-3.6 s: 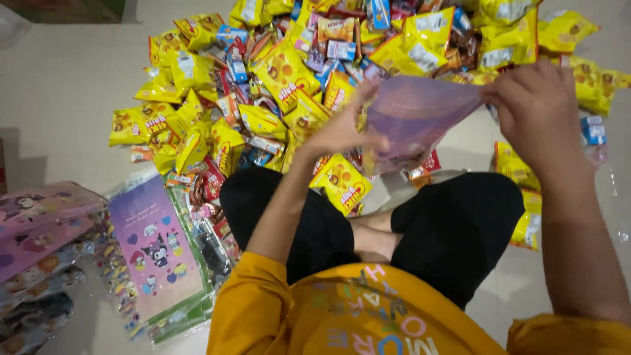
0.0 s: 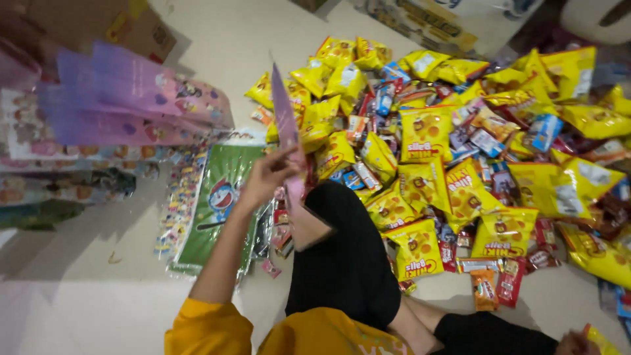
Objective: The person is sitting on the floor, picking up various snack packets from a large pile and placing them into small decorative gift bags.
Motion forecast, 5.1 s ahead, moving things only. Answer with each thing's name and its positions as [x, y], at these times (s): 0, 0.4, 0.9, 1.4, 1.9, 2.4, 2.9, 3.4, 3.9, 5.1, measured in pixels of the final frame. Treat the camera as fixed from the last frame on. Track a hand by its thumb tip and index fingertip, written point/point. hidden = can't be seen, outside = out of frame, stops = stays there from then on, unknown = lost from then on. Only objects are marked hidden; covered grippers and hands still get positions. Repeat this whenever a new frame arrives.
pink-purple cartoon gift bag: [292, 163] [442, 198] [554, 191] [614, 248] [516, 264] [513, 257] [491, 270] [490, 262] [485, 262] [491, 272]
left hand: [296, 171]/[299, 151] [366, 242]/[378, 244] [396, 183]/[397, 189] [473, 191]/[479, 196] [447, 281]/[453, 285] [440, 293]/[454, 273] [438, 273]/[447, 274] [433, 277]/[427, 275] [426, 271]/[420, 259] [415, 251]/[411, 256]
right hand: [564, 324]/[568, 321] [466, 247]/[470, 208] [580, 190]/[588, 180] outside [496, 329]/[498, 324] [505, 323]/[515, 318] [503, 305]/[489, 294] [490, 307]/[492, 305] [475, 296]/[487, 310] [458, 304]/[461, 297]

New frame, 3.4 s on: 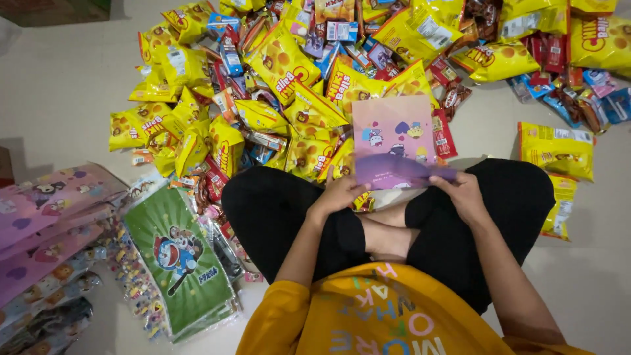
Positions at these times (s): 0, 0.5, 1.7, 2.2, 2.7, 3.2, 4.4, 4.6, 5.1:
pink-purple cartoon gift bag: [394, 144] [392, 147] [395, 151] [397, 165] [404, 149] [413, 148] [399, 142] [401, 136] [411, 138]
small blue and pink milk carton: hidden hidden hidden hidden hidden hidden [421, 167] [394, 169] [389, 167]
left hand: [371, 187]/[369, 187] [365, 185]/[356, 178] [344, 176]/[346, 182] [352, 213]/[355, 199] [372, 196]/[384, 176] [382, 196]/[388, 170] [386, 198]/[386, 165] [377, 189]/[376, 162] [373, 182]/[390, 150]
right hand: [425, 179]/[426, 175] [410, 178]/[426, 181] [403, 193]/[403, 185] [402, 222]/[398, 209] [429, 168]/[424, 148] [520, 92]/[551, 84] [420, 187]/[425, 152] [402, 186]/[402, 152] [394, 179]/[390, 158]

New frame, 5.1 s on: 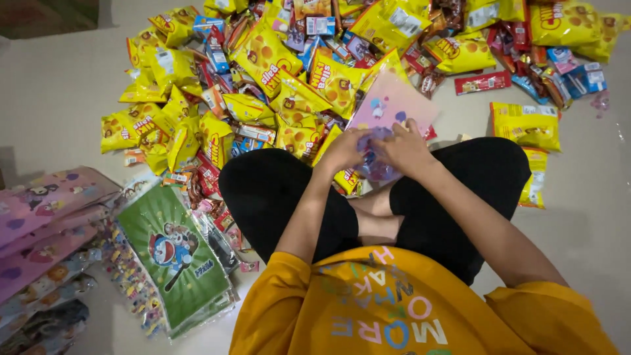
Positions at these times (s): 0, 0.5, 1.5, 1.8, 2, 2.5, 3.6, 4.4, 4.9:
long red wafer packet: [483, 83] [483, 83] [468, 90] [473, 71] [432, 85] [377, 140] [375, 144] stops
brown chocolate snack packet: [429, 84] [429, 84] [429, 84] [429, 84] [429, 84] [429, 84] [437, 104] [418, 64] [380, 122]
left hand: [359, 163]/[373, 133] [354, 147]/[365, 127] [353, 148]/[365, 126] [356, 146]/[365, 124] [358, 151]/[365, 127] stops
right hand: [378, 161]/[373, 142] [400, 164]/[406, 152] [475, 98]/[469, 96] [471, 77]/[478, 66] [436, 94]/[445, 81] [386, 147]/[389, 138] [438, 111]/[446, 100] [427, 65]/[428, 65] [387, 127]/[387, 114]

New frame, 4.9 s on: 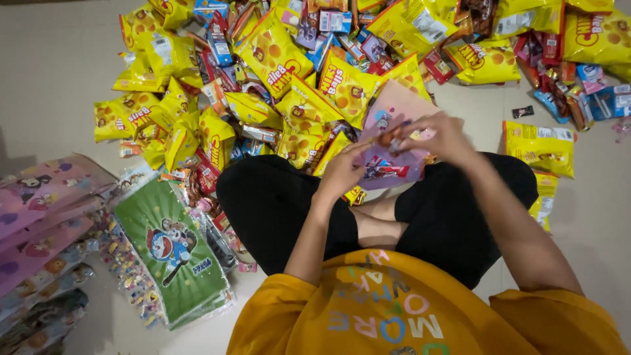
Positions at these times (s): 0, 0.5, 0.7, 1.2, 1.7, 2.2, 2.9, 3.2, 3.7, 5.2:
brown chocolate snack packet: [393, 138] [380, 165] [386, 166] [391, 159] [394, 156] [397, 152] [391, 152] [387, 165] [383, 173] [402, 160]
small black candy packet: [523, 111] [523, 111] [523, 111] [520, 108] hidden hidden [467, 112] [405, 147] hidden hidden
small pink candy packet: hidden hidden hidden hidden hidden hidden [475, 100] [410, 141] hidden hidden
left hand: [365, 170]/[373, 145] [365, 169]/[374, 143] [364, 170]/[374, 143] [364, 169]/[376, 142] [365, 165]/[377, 141] [360, 156]/[377, 134] [366, 158]/[378, 134] [365, 176]/[377, 149] [363, 191]/[376, 161] [362, 173]/[373, 148]
right hand: [400, 146]/[402, 131] [383, 174]/[380, 164] [396, 159]/[391, 148] [501, 122]/[520, 100] [510, 106]/[513, 102] [521, 76]/[529, 68] [473, 103]/[468, 98] [414, 144]/[407, 138] [399, 171]/[392, 169] [572, 97]/[584, 88]

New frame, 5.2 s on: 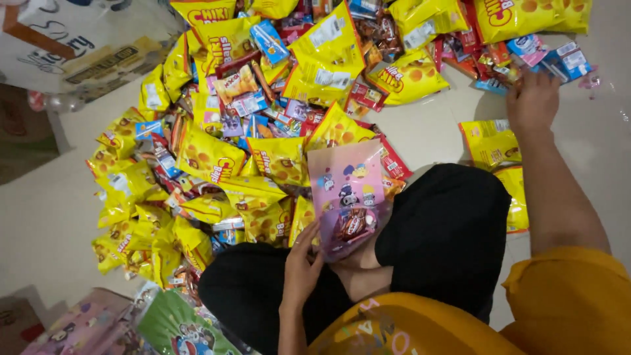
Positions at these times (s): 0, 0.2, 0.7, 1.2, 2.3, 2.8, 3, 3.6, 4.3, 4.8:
pink-purple cartoon gift bag: [348, 197] [349, 200] [338, 214] [332, 215] [343, 214] [337, 219] [336, 218] [334, 205] [324, 209] outside
brown chocolate snack packet: [355, 223] [355, 224] [345, 234] hidden hidden hidden hidden hidden hidden hidden
long orange snack bar: [523, 71] [503, 73] [384, 163] [352, 221] [344, 232] [341, 238] [342, 235] hidden hidden hidden
yellow Chiki Balls bag: [513, 197] [513, 197] [513, 197] [513, 197] [529, 197] [575, 193] [422, 196] [355, 229] [338, 229] [288, 285]
yellow Chiki Balls bag: [491, 142] [491, 142] [491, 142] [491, 142] [491, 142] [535, 126] [504, 133] stops
left hand: [321, 250]/[321, 222] [321, 250]/[323, 222] [323, 252]/[321, 226] [322, 260]/[320, 230] [319, 248]/[319, 227] [317, 252]/[318, 230] [319, 254]/[320, 229] [325, 251]/[320, 226] [311, 260]/[309, 245] [241, 288]/[233, 242]
right hand: [515, 83]/[525, 69] [526, 60]/[532, 54] [403, 155]/[411, 153] [368, 208]/[370, 203] [516, 183]/[557, 168] [575, 189]/[622, 176] [454, 205]/[462, 177] [365, 227]/[366, 205] [379, 219]/[370, 202] [362, 239]/[325, 202]

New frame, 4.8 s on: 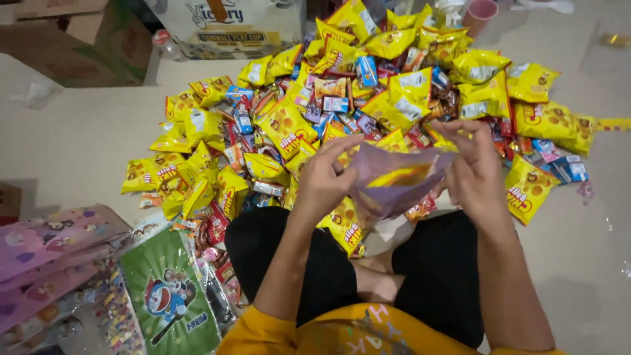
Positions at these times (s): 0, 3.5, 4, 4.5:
pink-purple cartoon gift bag: [396, 182] outside stops
green Doraemon gift bag: [169, 296] [136, 283] [101, 267] [249, 146]
left hand: [351, 177]/[362, 142] [128, 290]/[120, 293] [127, 255]/[121, 253] [233, 187]/[241, 197]

